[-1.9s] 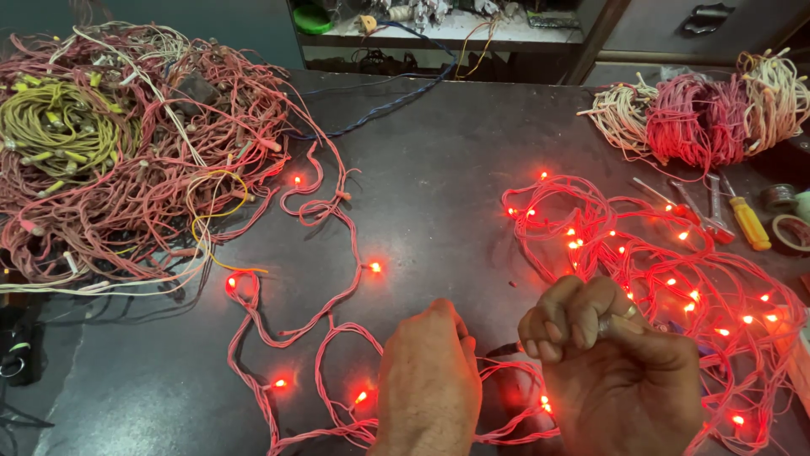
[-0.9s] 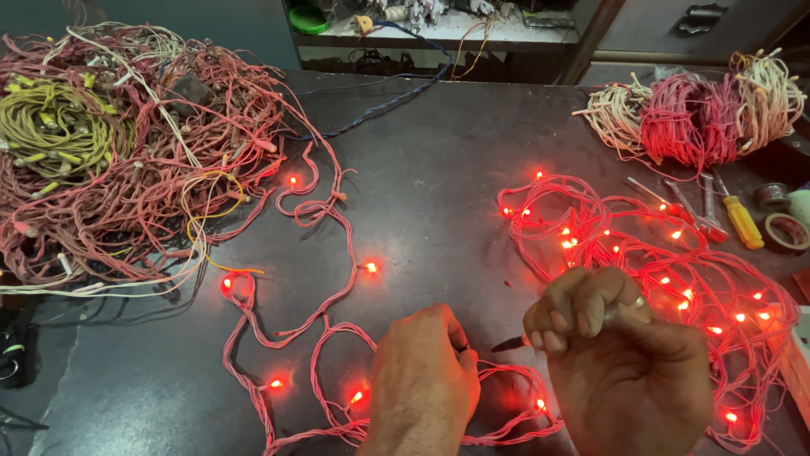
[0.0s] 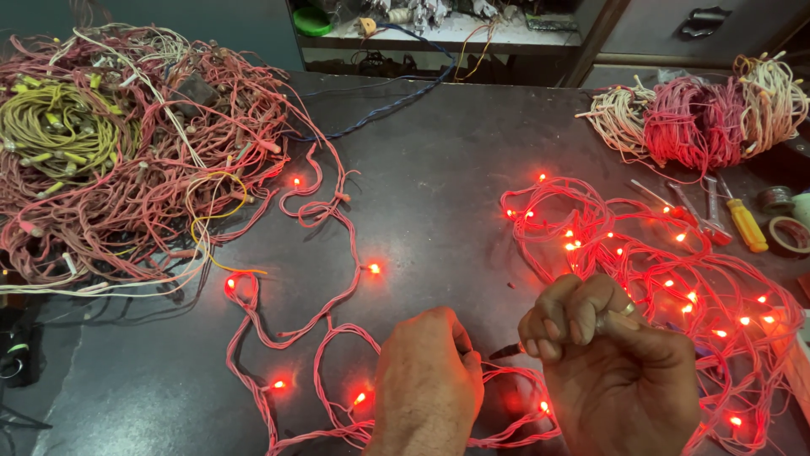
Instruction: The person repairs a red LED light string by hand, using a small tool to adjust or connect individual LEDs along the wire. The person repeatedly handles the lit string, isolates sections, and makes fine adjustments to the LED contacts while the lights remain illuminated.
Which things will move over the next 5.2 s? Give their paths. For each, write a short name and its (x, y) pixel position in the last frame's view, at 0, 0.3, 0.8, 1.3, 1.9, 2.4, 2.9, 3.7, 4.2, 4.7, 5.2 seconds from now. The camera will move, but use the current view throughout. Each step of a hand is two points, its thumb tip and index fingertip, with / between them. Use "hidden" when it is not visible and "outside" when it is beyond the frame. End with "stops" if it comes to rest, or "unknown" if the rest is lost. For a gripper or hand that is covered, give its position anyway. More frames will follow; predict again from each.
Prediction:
lit red LED light string: (605, 269) (606, 267) (607, 265) (607, 262) (603, 262) (604, 281) (588, 276) (572, 268) (584, 267) (612, 274) (597, 263)
clear tester screwdriver with black tip: (544, 339) (544, 339) (544, 337) (563, 327) (588, 314) (579, 385) (653, 310) hidden hidden hidden (623, 372)
left hand: (469, 354)/(457, 343) (469, 355)/(457, 344) (469, 355)/(457, 348) (469, 364)/(455, 336) (450, 341)/(437, 317) (286, 292)/(262, 293) (261, 295)/(235, 302) (255, 317)/(235, 314) (321, 332)/(308, 317) (428, 312)/(435, 244) (379, 367)/(367, 339)
right hand: (631, 325)/(591, 335) (622, 317)/(576, 322) (624, 310)/(579, 317) (667, 317)/(621, 326) (734, 284)/(682, 321) (444, 404)/(459, 385) (596, 323)/(591, 296) (400, 388)/(387, 360) (675, 310)/(678, 271) (599, 358)/(582, 303) (564, 368)/(587, 373)

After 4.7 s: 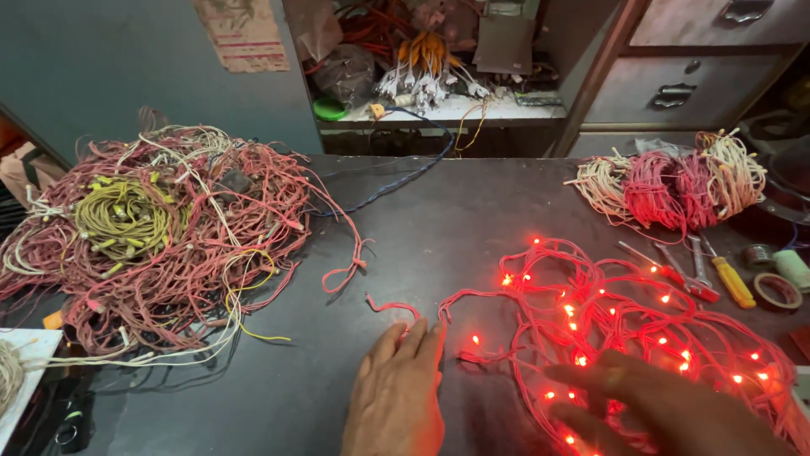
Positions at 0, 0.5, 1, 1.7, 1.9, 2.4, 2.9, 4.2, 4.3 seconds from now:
lit red LED light string: (592, 339) (579, 329) (578, 340) stops
clear tester screwdriver with black tip: hidden (613, 431) (525, 440) (503, 454) (501, 447) (502, 445) (510, 446) (516, 406) (518, 406)
left hand: (434, 376)/(438, 315) (393, 428)/(382, 402) (405, 435)/(391, 427) (384, 443)/(374, 434) (405, 430)/(408, 405) (411, 414)/(404, 418) (415, 424)/(410, 425) (439, 416)/(428, 414) (447, 419)/(433, 418)
right hand: (591, 418)/(572, 365) (559, 428)/(583, 432) (489, 416)/(473, 375) (467, 443)/(459, 423) (475, 428)/(466, 418) (454, 441)/(460, 415) outside/(474, 438) (584, 386)/(549, 396) (592, 393)/(557, 404)

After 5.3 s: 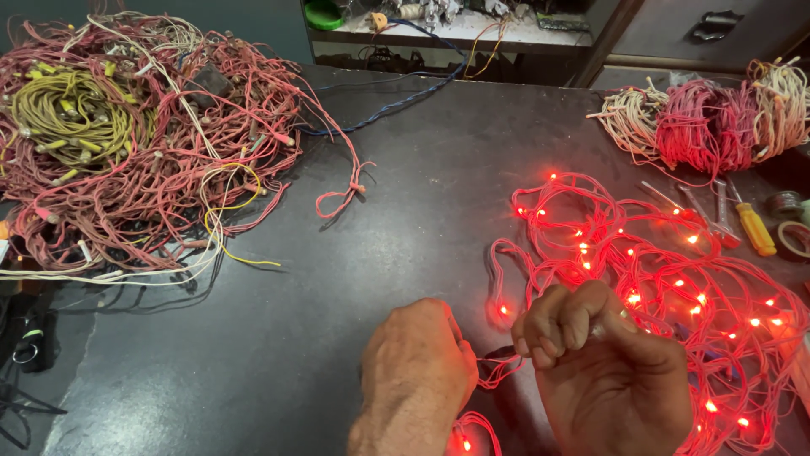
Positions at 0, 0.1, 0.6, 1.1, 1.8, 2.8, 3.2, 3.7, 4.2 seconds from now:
right hand: (630, 322)/(585, 341) (632, 323)/(587, 342) (629, 325)/(583, 338) (613, 306)/(571, 325) (619, 303)/(579, 321) (625, 304)/(585, 322) (617, 301)/(580, 323) (618, 303)/(578, 316) (621, 297)/(585, 306)

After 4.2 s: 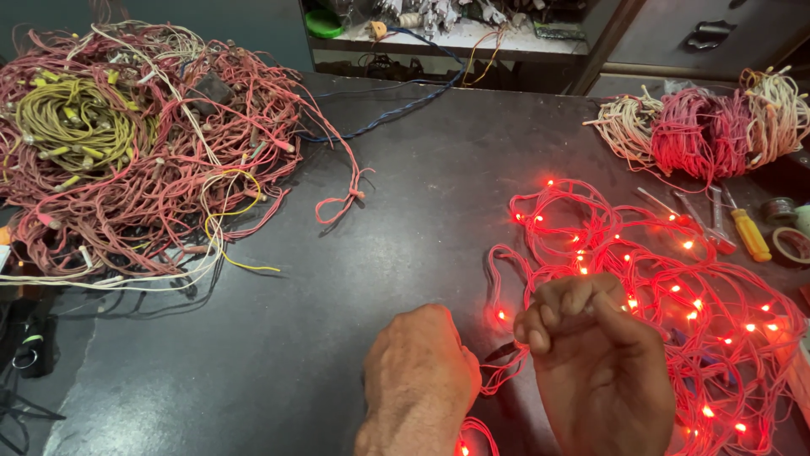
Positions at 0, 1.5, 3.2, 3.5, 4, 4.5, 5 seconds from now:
right hand: (616, 303)/(580, 311) (608, 309)/(572, 316) (612, 311)/(576, 326) (604, 312)/(570, 326) (618, 311)/(581, 322) (628, 308)/(589, 320) (620, 311)/(582, 324)

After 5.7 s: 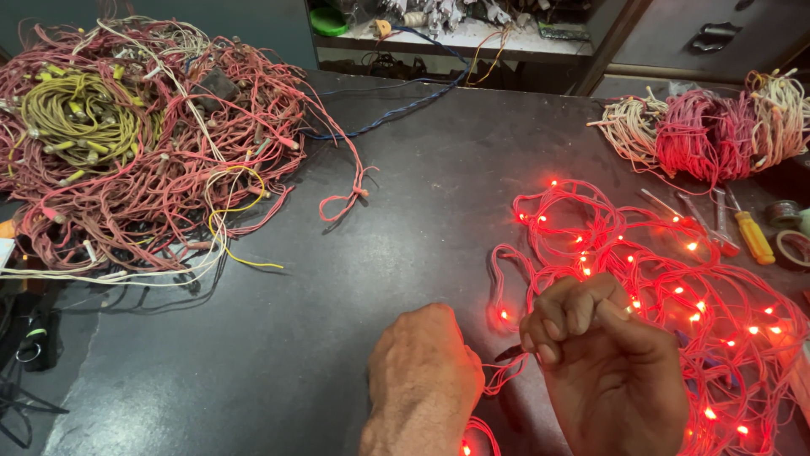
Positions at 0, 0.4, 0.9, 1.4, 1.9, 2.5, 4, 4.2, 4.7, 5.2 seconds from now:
lit red LED light string: (614, 272) (616, 274) (601, 267) (647, 276) (641, 283) (632, 286) (629, 282) (626, 283) (627, 282) (628, 268)
clear tester screwdriver with black tip: (544, 339) (543, 340) (598, 315) (692, 332) (566, 358) (558, 348) (537, 363) (533, 362) (534, 370) (600, 344)
left hand: (460, 358)/(444, 352) (459, 358)/(446, 352) (459, 360)/(447, 353) (465, 377)/(452, 378) (325, 342)/(323, 339) (199, 309)/(177, 318) (478, 378)/(461, 362) (470, 371)/(457, 353) (471, 363)/(458, 350) (471, 351)/(453, 342)
right hand: (622, 311)/(584, 325) (616, 310)/(584, 325) (738, 277)/(683, 310) (787, 253)/(744, 288) (528, 354)/(514, 315) (518, 344)/(518, 284) (505, 372)/(513, 362) (507, 371)/(519, 361) (509, 385)/(519, 369) (692, 322)/(654, 350)

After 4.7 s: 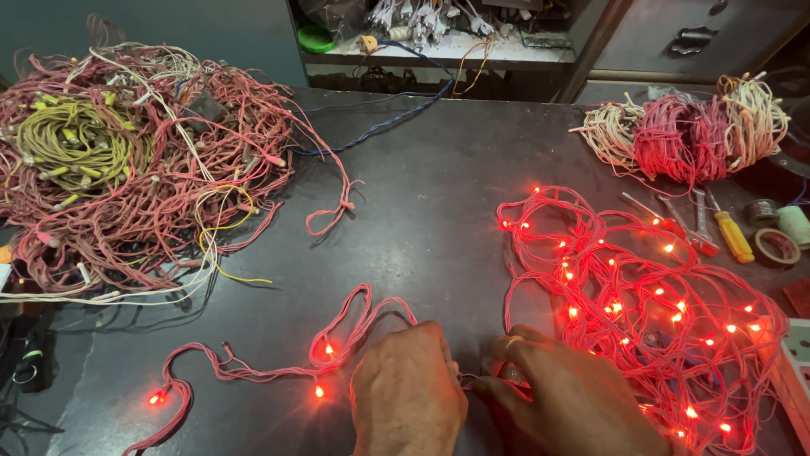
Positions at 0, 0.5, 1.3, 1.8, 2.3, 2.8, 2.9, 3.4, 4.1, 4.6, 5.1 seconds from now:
lit red LED light string: (596, 286) (595, 273) (593, 284) (595, 285) (581, 264) (586, 275) (585, 273) (587, 274) (583, 274) (586, 270) (588, 266)
clear tester screwdriver with black tip: (513, 375) (560, 348) (505, 390) (519, 401) (580, 343) (541, 346) (550, 336) (537, 334) (531, 335) (526, 327) (522, 323)
left hand: (450, 371)/(438, 358) (450, 358)/(432, 350) (440, 348)/(424, 338) (441, 343)/(430, 340) (453, 349)/(435, 337) (453, 348)/(438, 335) (455, 349)/(439, 338) (465, 354)/(450, 344) stops
right hand: (488, 390)/(498, 374) (643, 325)/(608, 353) (485, 385)/(466, 361) (508, 414)/(496, 397) (626, 307)/(566, 318) (610, 310)/(568, 328) (627, 314)/(579, 329) (626, 320)/(573, 331) (615, 319)/(565, 329) (598, 304)/(549, 316) (585, 293)/(543, 307)

